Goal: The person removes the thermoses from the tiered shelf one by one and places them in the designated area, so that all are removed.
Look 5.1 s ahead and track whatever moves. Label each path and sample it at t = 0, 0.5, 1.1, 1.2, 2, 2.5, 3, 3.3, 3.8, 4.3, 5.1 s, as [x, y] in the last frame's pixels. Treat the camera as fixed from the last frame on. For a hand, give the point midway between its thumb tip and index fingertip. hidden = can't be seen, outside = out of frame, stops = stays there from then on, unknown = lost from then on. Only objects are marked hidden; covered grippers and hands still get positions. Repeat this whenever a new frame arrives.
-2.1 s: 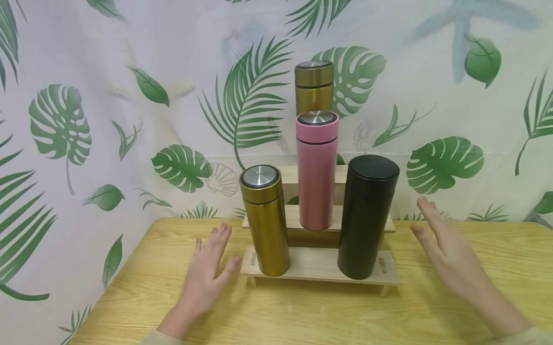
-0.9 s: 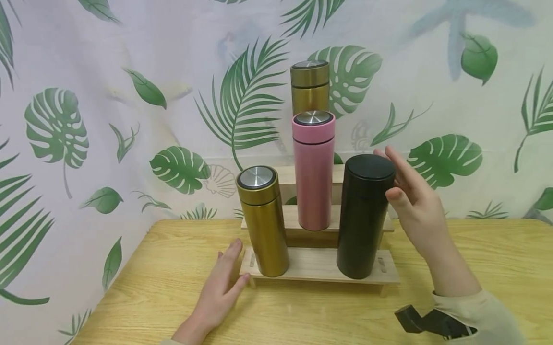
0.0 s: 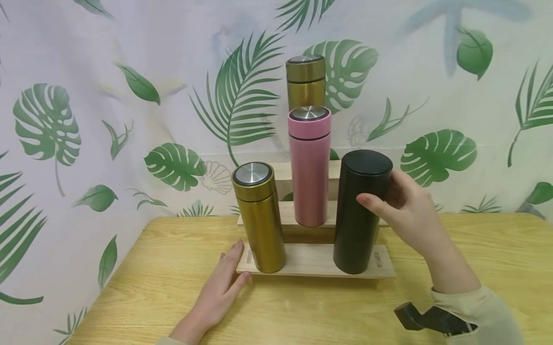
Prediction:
black thermos: [360, 211] [373, 212] [435, 195] [448, 194] [480, 194] [487, 196] stops
right hand: [364, 182] [379, 181] [438, 162] [450, 160] [491, 161] [499, 163] [500, 163] [503, 162] [477, 142] [355, 133] [311, 133]

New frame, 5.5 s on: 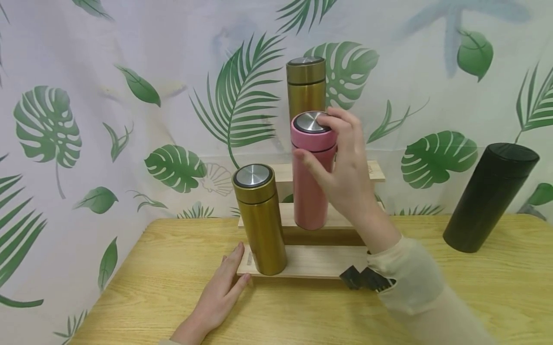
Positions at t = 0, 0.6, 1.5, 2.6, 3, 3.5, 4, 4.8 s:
pink thermos: [312, 171] [321, 179] [397, 176] [432, 189] [422, 193] [419, 194] [419, 194] [425, 183]
right hand: [314, 139] [332, 159] [409, 143] [433, 149] [424, 156] [424, 158] [424, 158] [353, 118]

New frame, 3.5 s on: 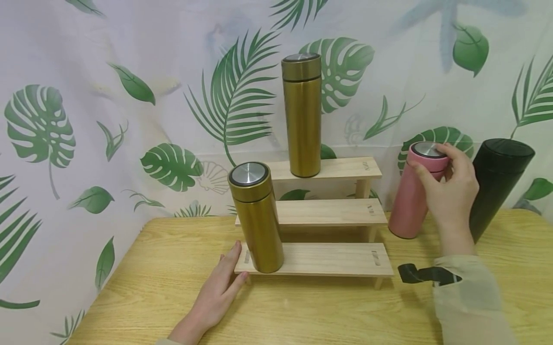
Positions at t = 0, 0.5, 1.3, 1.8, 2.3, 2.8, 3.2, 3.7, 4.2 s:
pink thermos: [416, 191] [415, 190] [419, 180] stops
gold thermos: [303, 115] [303, 115] [303, 115] [303, 115] [302, 117] [302, 118] [305, 122] [331, 144] [407, 175]
right hand: [421, 154] [421, 154] [349, 115] [304, 74] [298, 81] [302, 80] [305, 89] [332, 116] [414, 144]

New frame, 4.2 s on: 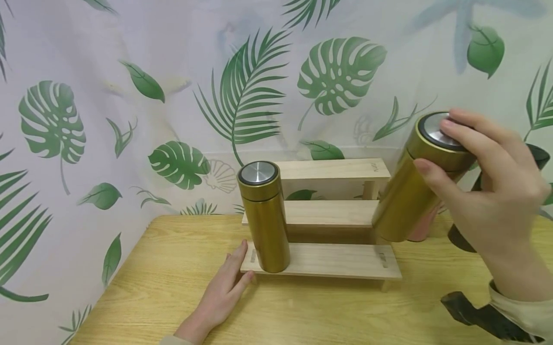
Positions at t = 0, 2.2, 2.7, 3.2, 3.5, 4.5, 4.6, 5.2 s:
gold thermos: [420, 177] hidden hidden [502, 236] [511, 236] stops

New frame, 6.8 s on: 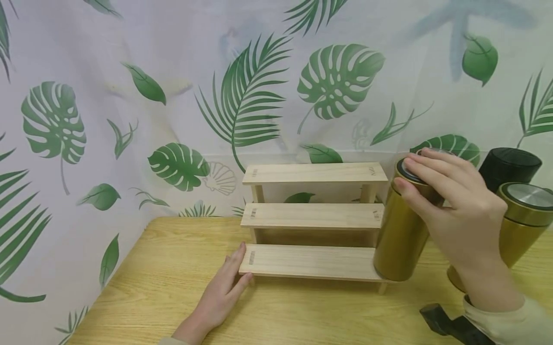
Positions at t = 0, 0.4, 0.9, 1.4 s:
gold thermos: [408, 220] [432, 225] [432, 229] hidden
right hand: [399, 172] [424, 171] [430, 177] unknown

